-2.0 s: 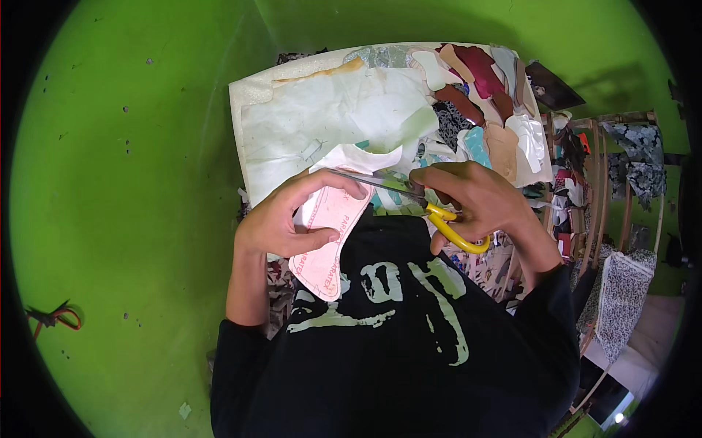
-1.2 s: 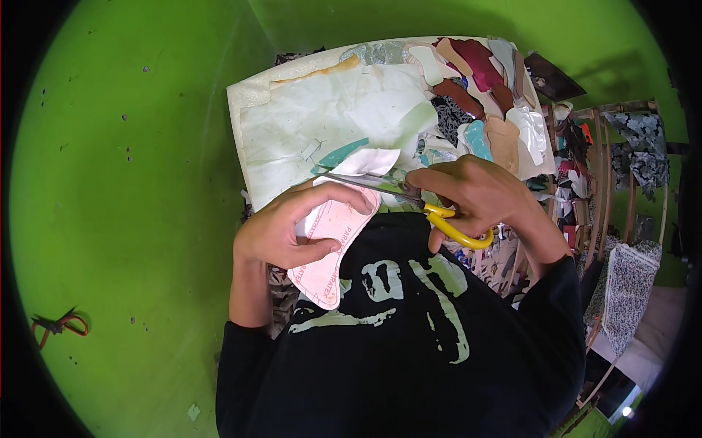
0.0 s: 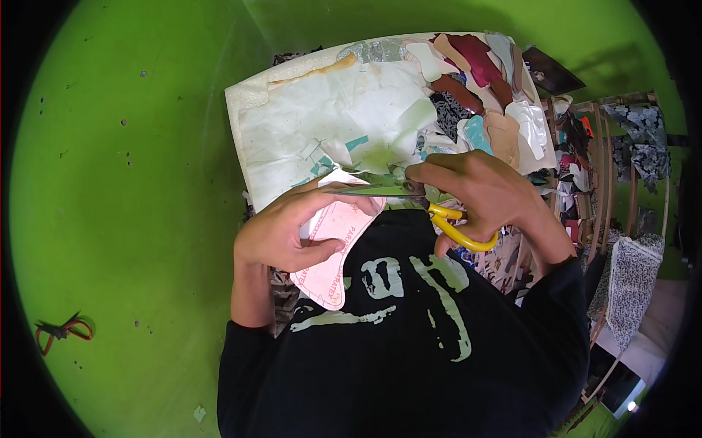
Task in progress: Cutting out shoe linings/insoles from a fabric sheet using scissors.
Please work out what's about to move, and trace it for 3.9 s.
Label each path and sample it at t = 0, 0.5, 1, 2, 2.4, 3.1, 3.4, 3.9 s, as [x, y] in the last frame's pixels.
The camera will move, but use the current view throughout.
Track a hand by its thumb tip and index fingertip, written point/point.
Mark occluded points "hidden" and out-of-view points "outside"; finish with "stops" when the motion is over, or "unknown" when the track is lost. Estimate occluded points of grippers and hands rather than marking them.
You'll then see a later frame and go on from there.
scissors with yellow and red handles: [422, 198] [419, 195] [377, 177] [375, 101] [381, 135] [357, 200] [379, 198] [415, 196]
pink insole template: [333, 240] [333, 238] [342, 192] [361, 190] [266, 158] [266, 172] [281, 158] [322, 143]
teal lining piece with white back: [335, 180] [318, 192] [313, 176] [372, 213] [302, 148] [283, 144] [304, 133] [347, 123]
left hand: [335, 242]/[367, 208] [336, 245]/[365, 214] [350, 191]/[342, 145] [340, 238]/[362, 202] [319, 184]/[302, 143] [310, 160]/[286, 145] [329, 159]/[299, 139] [379, 156]/[341, 133]
right hand: [437, 248]/[415, 179] [429, 229]/[414, 184] [349, 226]/[359, 173] [359, 145]/[360, 106] [359, 168]/[373, 123] [344, 240]/[371, 200] [370, 234]/[388, 202] [407, 226]/[423, 196]

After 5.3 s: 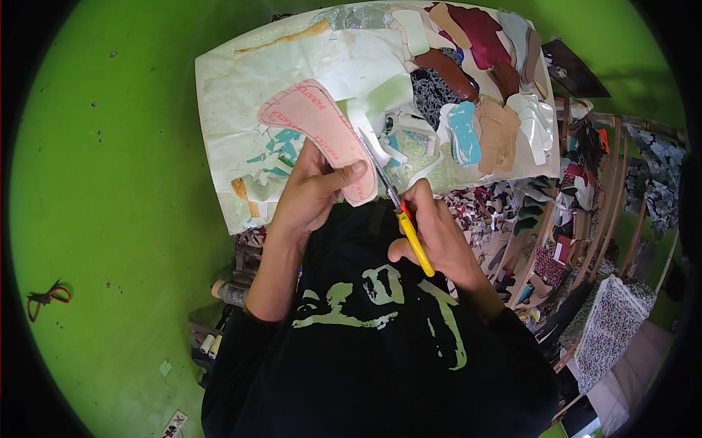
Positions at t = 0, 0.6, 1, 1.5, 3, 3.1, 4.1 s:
scissors with yellow and red handles: [396, 204] [381, 203] [384, 200] [393, 194] [388, 174] [388, 174] [367, 210]
pink insole template: [326, 134] [324, 156] [332, 160] [349, 160] [336, 163] [336, 162] [323, 175]
teal lining piece with white back: [361, 126] [350, 141] [356, 141] [366, 127] hidden hidden [318, 123]
left hand: [363, 164]/[340, 119] [353, 191]/[336, 136] [356, 195]/[349, 144] [371, 197]/[369, 148] [339, 155]/[336, 138] [337, 153]/[336, 138] [298, 143]/[300, 134]
right hand: [379, 255]/[411, 201] [363, 248]/[395, 199] [365, 238]/[398, 190] [370, 228]/[399, 185] [365, 201]/[366, 175] [365, 201]/[366, 176] [353, 251]/[367, 203]

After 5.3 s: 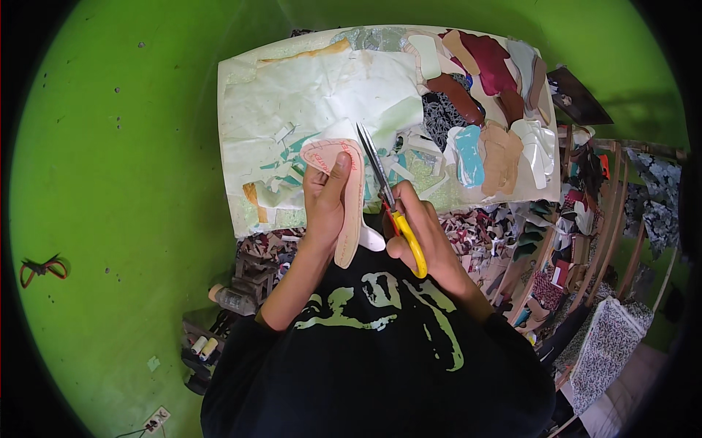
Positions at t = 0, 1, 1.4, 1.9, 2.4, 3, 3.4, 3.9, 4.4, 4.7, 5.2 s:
scissors with yellow and red handles: [391, 205] [409, 203] [414, 204] [423, 203] [420, 206] [421, 213] [416, 209] [428, 209] [406, 212] [423, 201] [409, 211]
pink insole template: [349, 192] [351, 199] [348, 204] [342, 208] [337, 212] [336, 221] [336, 228] [329, 232] [331, 225] [327, 219] [332, 216]
teal lining piece with white back: [347, 134] [360, 143] [373, 151] [357, 148] [348, 149] hidden hidden hidden hidden hidden hidden
left hand: [340, 153]/[350, 159] [359, 162]/[365, 160] [368, 174]/[373, 171] [368, 180]/[372, 176] [365, 187]/[369, 182] [372, 203]/[379, 194] [374, 212]/[379, 198] [365, 217]/[368, 202] [363, 209]/[371, 195] [358, 198]/[362, 190] [359, 191]/[362, 183]
right hand: [370, 250]/[393, 203] [395, 234]/[418, 202] [397, 267]/[422, 197] [406, 267]/[427, 186] [405, 265]/[429, 195] [404, 270]/[427, 197] [407, 281]/[420, 188] [418, 280]/[427, 183] [396, 277]/[415, 192] [403, 272]/[422, 181] [395, 276]/[419, 194]

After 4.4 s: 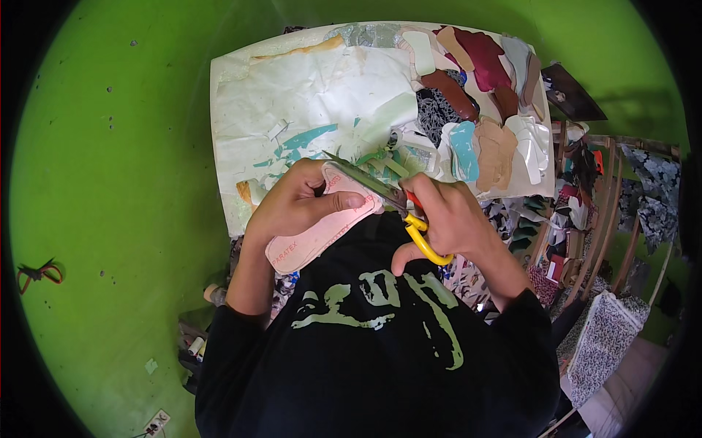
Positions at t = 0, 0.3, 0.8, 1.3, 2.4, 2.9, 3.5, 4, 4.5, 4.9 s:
scissors with yellow and red handles: [403, 208] [421, 197] [406, 207] [401, 205] [406, 194] [374, 217] [352, 164] [355, 166] stops
pink insole template: [327, 222] [323, 216] [328, 214] [330, 210] [322, 206] [349, 193] [299, 171] [285, 171] [296, 153] [299, 147]
left hand: [360, 206]/[367, 192] [354, 195]/[358, 187] [355, 188]/[358, 179] [350, 176]/[353, 171] [340, 171]/[342, 167] [339, 159]/[341, 154] [278, 155]/[290, 146] [239, 163]/[268, 146] [218, 172]/[249, 155] [236, 176]/[263, 166]
right hand: [394, 274]/[411, 188] [400, 268]/[418, 177] [393, 272]/[415, 191] [382, 271]/[404, 184] [383, 255]/[407, 182] [364, 247]/[375, 208] [347, 174]/[363, 156] [326, 177]/[337, 170] [305, 173]/[319, 163] [287, 197]/[285, 195]

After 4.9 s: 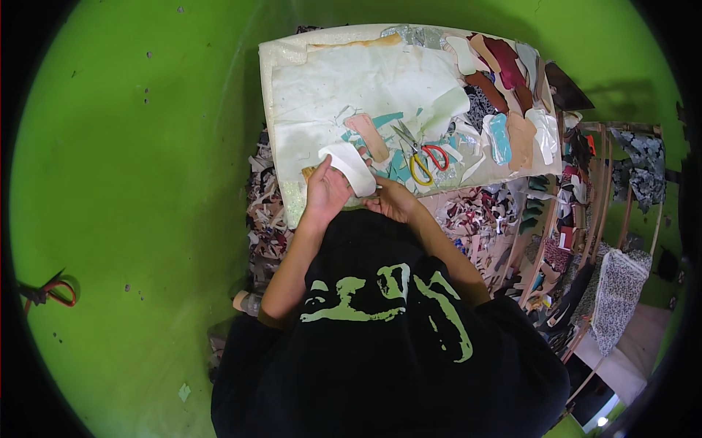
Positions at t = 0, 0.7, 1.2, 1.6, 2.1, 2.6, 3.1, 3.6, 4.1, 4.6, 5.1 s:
pink insole template: [367, 136] [367, 136] [367, 136] [367, 136] [367, 136] [367, 136] [369, 136] [369, 137] [335, 169] [383, 134] [391, 132]
teal lining piece with white back: [351, 166] [447, 185] [487, 150] [493, 141] hidden hidden hidden hidden hidden hidden hidden
small white fabric scrap: hidden hidden hidden hidden hidden hidden hidden [345, 190] [335, 195] [327, 162] [311, 126]
left hand: [327, 155]/[350, 147] [436, 177]/[434, 173] [481, 131]/[477, 129] [484, 124]/[481, 118] [474, 132]/[469, 127] [474, 149]/[472, 140] [360, 148]/[364, 139] [331, 175]/[330, 162] [331, 196]/[329, 179] [305, 172]/[299, 168] [323, 142]/[310, 122]
right hand: [370, 178]/[360, 179] [464, 192]/[466, 188] [496, 171]/[496, 170] [496, 159]/[510, 148] [497, 151]/[505, 146] [495, 154]/[503, 144] [455, 168]/[461, 158] [384, 160]/[388, 153] [352, 184]/[356, 180] [390, 156]/[394, 157] [401, 154]/[404, 156]

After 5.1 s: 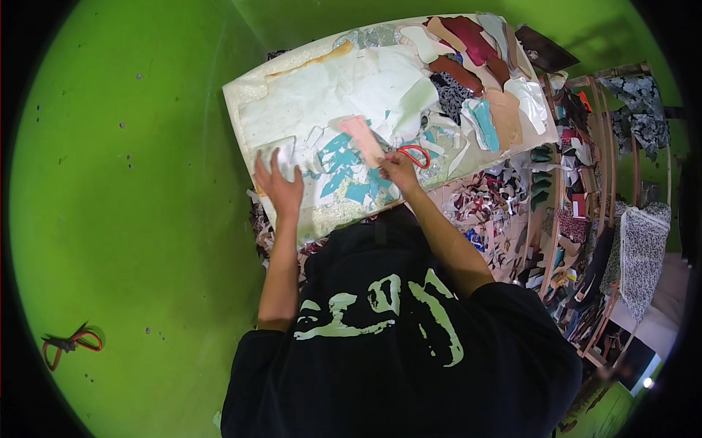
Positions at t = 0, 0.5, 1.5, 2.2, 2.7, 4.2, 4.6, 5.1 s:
scissors with yellow and red handles: [408, 155] [394, 155] [394, 165] stops
pink insole template: [362, 140] [370, 136] [355, 103] [370, 92] [406, 83] [392, 108] stops
large white fabric sheet: [389, 88] [389, 88] [378, 73] [375, 76] [368, 71] [358, 88] stops
left hand: [295, 168]/[277, 153] [356, 150]/[359, 154] [340, 119]/[342, 120] [367, 113]/[365, 113] [403, 108]/[403, 113] [364, 130]/[376, 122] [372, 131]/[381, 126] [376, 131]/[385, 127]
right hand: [378, 159]/[382, 161] [399, 163]/[400, 141] [395, 91]/[396, 83] [412, 124]/[413, 120] [420, 105]/[420, 101] [391, 131]/[391, 123] [397, 129]/[398, 123] [393, 131]/[393, 118]

